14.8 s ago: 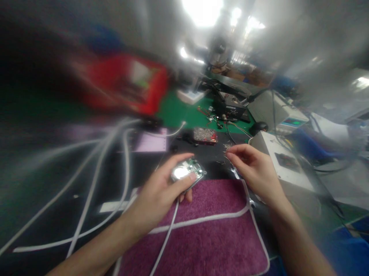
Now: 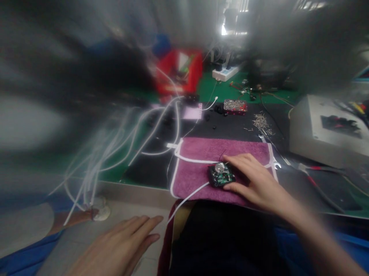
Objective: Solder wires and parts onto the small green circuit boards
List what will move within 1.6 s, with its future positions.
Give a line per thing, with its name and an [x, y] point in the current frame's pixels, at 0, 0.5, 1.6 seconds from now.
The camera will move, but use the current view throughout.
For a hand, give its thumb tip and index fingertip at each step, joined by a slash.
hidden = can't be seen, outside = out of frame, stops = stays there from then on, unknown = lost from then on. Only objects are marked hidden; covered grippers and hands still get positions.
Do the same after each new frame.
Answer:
green circuit board in black housing with white cable: [221, 174] [219, 187] [221, 188]
left hand: [156, 231]/[164, 222] [207, 207]/[208, 200] [173, 200]/[176, 202]
right hand: [227, 187]/[224, 158] [226, 199]/[219, 168] [283, 239]/[277, 231]

